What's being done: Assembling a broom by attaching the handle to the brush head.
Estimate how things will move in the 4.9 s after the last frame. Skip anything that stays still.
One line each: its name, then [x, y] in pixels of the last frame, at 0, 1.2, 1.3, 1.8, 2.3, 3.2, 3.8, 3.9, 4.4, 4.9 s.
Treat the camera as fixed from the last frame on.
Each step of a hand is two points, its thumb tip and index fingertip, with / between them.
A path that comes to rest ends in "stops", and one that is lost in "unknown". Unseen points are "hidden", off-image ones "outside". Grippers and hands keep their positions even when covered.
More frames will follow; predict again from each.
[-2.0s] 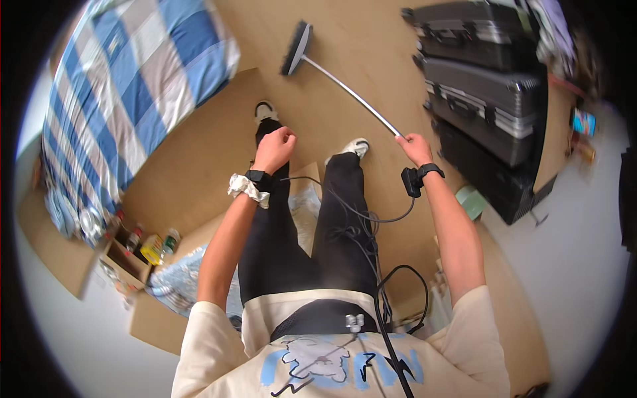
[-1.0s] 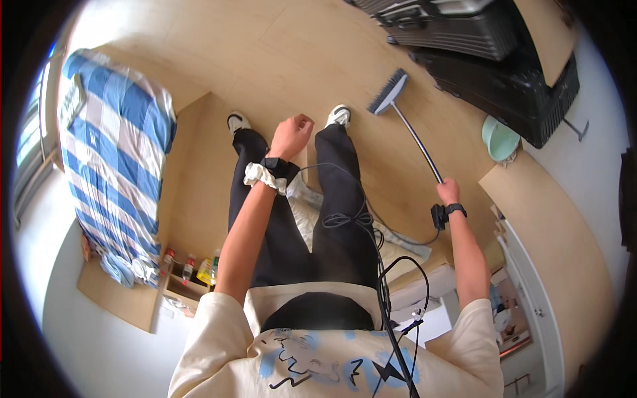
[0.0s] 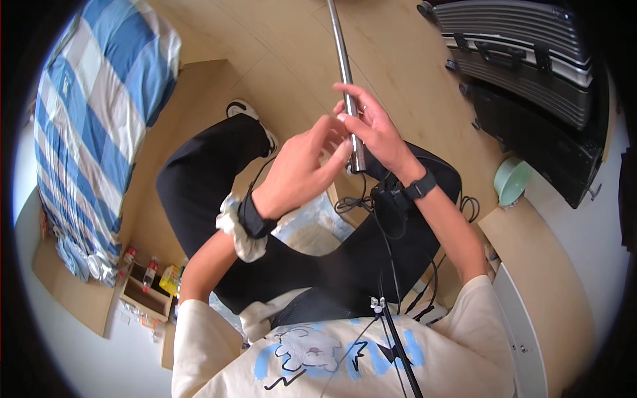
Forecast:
broom with metal handle and gray brush head: [343, 62] [380, 96] [381, 96] [352, 95] [393, 104] [347, 93] [349, 88] [354, 88] [367, 87] [386, 93]
left hand: [350, 146]/[343, 133] [345, 127]/[348, 115] [345, 126]/[349, 113] [343, 118]/[347, 84] [379, 138]/[390, 96] [358, 126]/[349, 86] [354, 134]/[339, 85] [357, 135]/[343, 85] [359, 137]/[348, 88] [369, 138]/[369, 93]
right hand: [343, 117]/[336, 88] [380, 109]/[378, 101] [380, 109]/[377, 102] [361, 103]/[357, 92] [394, 100]/[389, 94] [340, 83]/[338, 74] [332, 83]/[330, 84] [342, 83]/[338, 86] [352, 78]/[344, 79] [370, 84]/[365, 87]

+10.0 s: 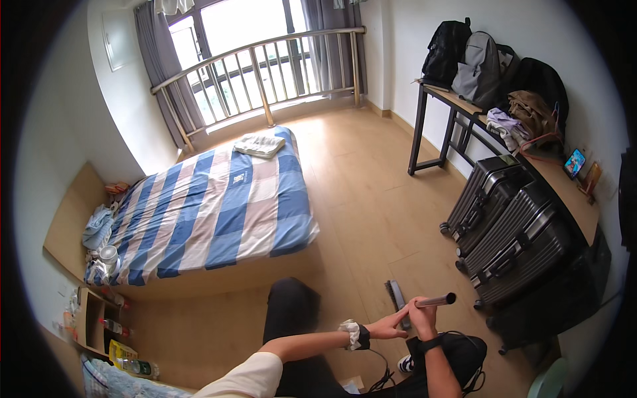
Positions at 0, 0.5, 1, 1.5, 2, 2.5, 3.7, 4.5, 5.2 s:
left hand: [406, 336]/[413, 302] [402, 336]/[409, 301] [405, 327]/[407, 297] [410, 324]/[413, 305] [408, 321]/[408, 302] [406, 318]/[403, 296] [409, 320]/[413, 302] stops

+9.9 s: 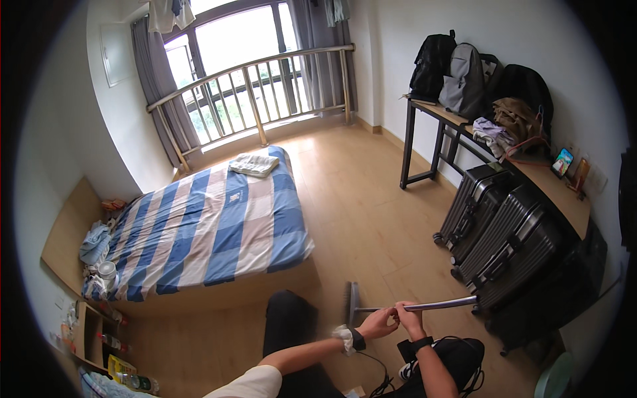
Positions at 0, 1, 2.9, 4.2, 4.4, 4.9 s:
left hand: [397, 323]/[397, 313] [396, 328]/[398, 309] [395, 334]/[404, 306] [395, 337]/[405, 307] [398, 335]/[408, 303] [392, 334]/[395, 306]
right hand: [398, 304]/[395, 309] [397, 305]/[399, 306] [397, 310]/[399, 311] [394, 317]/[396, 316] [396, 313]/[397, 313] [399, 306]/[399, 310]

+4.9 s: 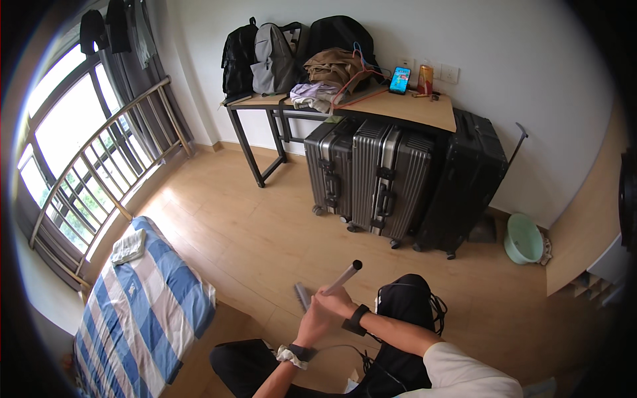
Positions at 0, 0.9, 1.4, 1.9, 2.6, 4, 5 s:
left hand: [331, 318]/[313, 295] [320, 311]/[328, 307] [306, 303]/[308, 309] [311, 304]/[312, 308] [315, 307]/[313, 308] [313, 306]/[311, 308] [314, 308]/[308, 311]
right hand: [317, 293]/[320, 296] [319, 286]/[323, 291] [312, 291]/[314, 295] [325, 287]/[329, 290] [328, 288]/[332, 291] [314, 294]/[316, 299] [319, 295]/[322, 297]

